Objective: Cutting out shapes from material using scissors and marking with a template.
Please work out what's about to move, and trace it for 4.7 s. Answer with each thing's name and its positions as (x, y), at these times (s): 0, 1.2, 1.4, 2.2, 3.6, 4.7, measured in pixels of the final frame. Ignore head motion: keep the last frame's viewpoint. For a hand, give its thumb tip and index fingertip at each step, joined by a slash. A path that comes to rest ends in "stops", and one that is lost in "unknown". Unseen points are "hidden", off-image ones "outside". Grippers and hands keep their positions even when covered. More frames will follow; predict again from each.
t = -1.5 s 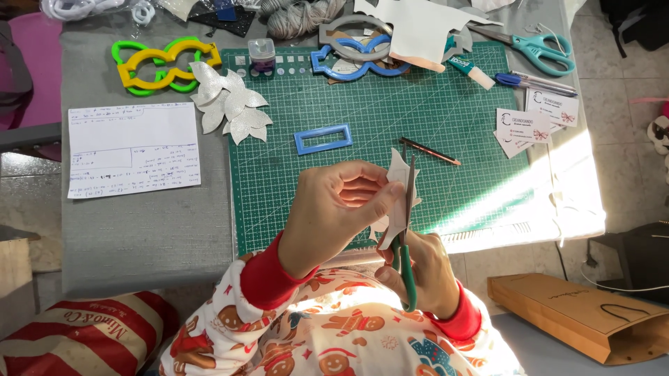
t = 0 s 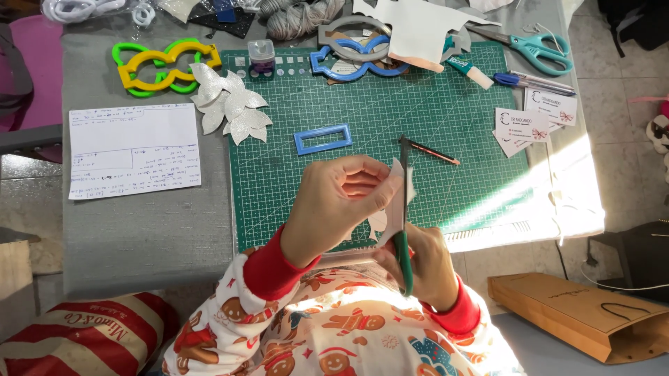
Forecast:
green-handled scissors: (402, 228) (412, 234) (412, 234) (423, 194) (404, 229) (405, 231)
narrow white material strip: (395, 204) (400, 197) (400, 196) (372, 202) (396, 164) (396, 166)
left hand: (396, 185)/(394, 182) (397, 204)/(400, 201) (396, 204)/(400, 203) (396, 222)/(389, 183) (392, 188)/(393, 185) (395, 194)/(394, 191)
right hand: (376, 253)/(393, 258) (398, 284)/(402, 265) (395, 280)/(401, 267) (397, 228)/(395, 221) (378, 276)/(385, 252) (377, 274)/(387, 254)

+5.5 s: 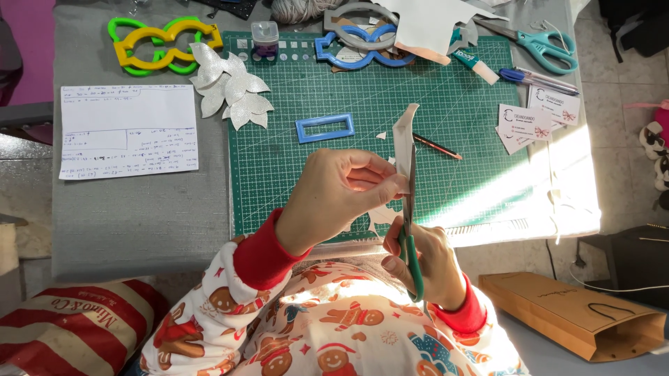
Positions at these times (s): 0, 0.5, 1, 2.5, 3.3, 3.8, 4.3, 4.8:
narrow white material strip: (402, 159) (401, 161) (403, 168) (408, 181) (409, 195) (409, 205) (408, 202) (405, 165)
left hand: (402, 184)/(400, 184) (399, 175)/(398, 175) (401, 182)/(398, 180) (403, 178)/(401, 177) (407, 181)/(402, 178) (411, 185)/(406, 179) (408, 183)/(407, 177) (399, 168)/(398, 163)

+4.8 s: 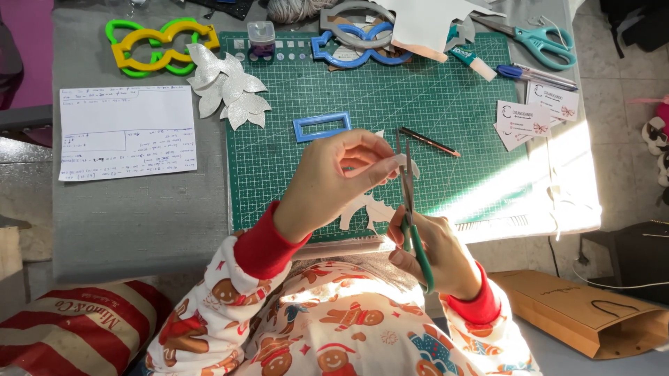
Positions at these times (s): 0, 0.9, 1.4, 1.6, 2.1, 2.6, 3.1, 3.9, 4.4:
green-handled scissors: (409, 213) (410, 212) (453, 205) (458, 204) (460, 202) (458, 206) (447, 187) (454, 193) (454, 193)
narrow white material strip: (400, 162) (398, 171) (319, 185) (313, 191) (308, 140) (303, 92) (298, 46) stops
thin white material offcut: (414, 170) (414, 170) (414, 170) (414, 170) (414, 170) (414, 170) (414, 170) (367, 136) (362, 143)
left hand: (394, 165)/(394, 161) (394, 174)/(397, 175) (319, 177)/(335, 158) (294, 170)/(324, 164) (329, 56)/(321, 66) (315, 50)/(307, 48) (331, 229)/(333, 210) (338, 237)/(341, 222) (340, 217)/(328, 187)
right hand: (385, 260)/(395, 242) (387, 249)/(396, 246) (427, 227)/(436, 230) (433, 223)/(440, 229) (437, 212)/(440, 215) (439, 224)/(439, 222) (456, 200)/(453, 183) (382, 137)/(388, 133) (376, 136)/(377, 134)

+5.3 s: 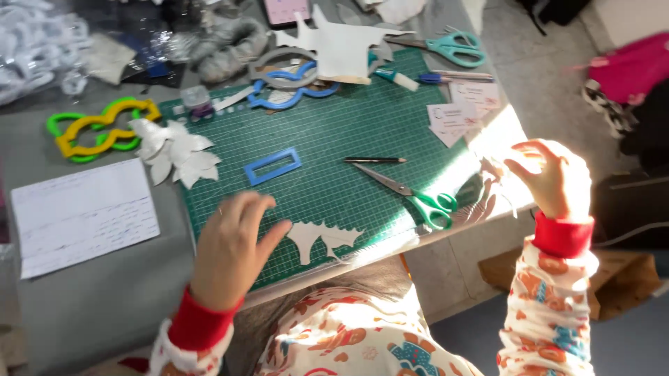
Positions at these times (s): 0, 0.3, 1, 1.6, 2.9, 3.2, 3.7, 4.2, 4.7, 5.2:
blue rectangular template: (273, 166) (272, 165) (309, 228) (320, 233) (326, 232) stops
black pencil: (374, 160) (374, 160) (377, 260) (368, 249) (374, 247) stops
left hand: (289, 225)/(271, 205) (267, 176)/(251, 146) (301, 239)/(294, 211) (313, 240)/(309, 214) stops
right hand: (505, 158)/(512, 152) (398, 169)/(396, 159) (348, 247)/(345, 238) (330, 245)/(337, 223) (339, 245)/(345, 224) stops

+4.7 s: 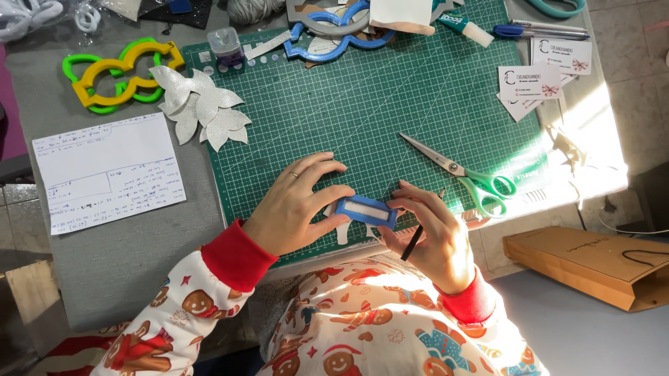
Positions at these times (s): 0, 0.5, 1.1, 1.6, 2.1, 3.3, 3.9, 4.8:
green-handled scissors: (462, 173) (462, 173) (462, 173) (462, 173) (462, 173) (462, 173) (469, 184) (472, 198)
blue rectangular template: (366, 211) (366, 211) (364, 211) (362, 210) (360, 209) (368, 120) stops
black pencil: (418, 233) (417, 233) (413, 222) (400, 224) (388, 224) (477, 139) stops
jagged white material scrap: (362, 212) (362, 212) (362, 212) (362, 212) (362, 212) (362, 212) (359, 222) (375, 184)
right hand: (380, 226)/(391, 206) (381, 226)/(389, 206) (392, 222)/(406, 219) (379, 221)/(397, 222) (363, 219)/(379, 223) (486, 207)/(481, 189) (485, 211)/(485, 183) (425, 232)/(432, 218)

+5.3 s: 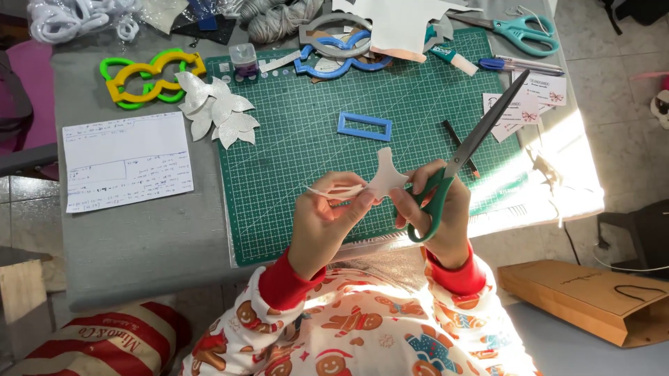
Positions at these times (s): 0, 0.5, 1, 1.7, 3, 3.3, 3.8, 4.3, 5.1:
green-handled scissors: (451, 172) (388, 251) (393, 228) (393, 229) (401, 230) (401, 236) (402, 238) stops
jagged white material scrap: (371, 184) (361, 168) (379, 181) (380, 185) (373, 173) (373, 178) stops
left hand: (372, 197)/(364, 186) (365, 182)/(368, 185) (378, 194)/(377, 199) (379, 197)/(377, 206) (372, 186)/(367, 189) (376, 198)/(358, 208) (378, 200)/(359, 212) (379, 202)/(366, 210) (378, 207)/(379, 207)
right hand: (395, 195)/(415, 195) (383, 293)/(368, 271) (374, 268)/(372, 249) (370, 263)/(379, 254) (394, 276)/(395, 267) (395, 279)/(393, 267) (393, 282)/(392, 268) (394, 285)/(398, 271) (392, 281)/(402, 271)

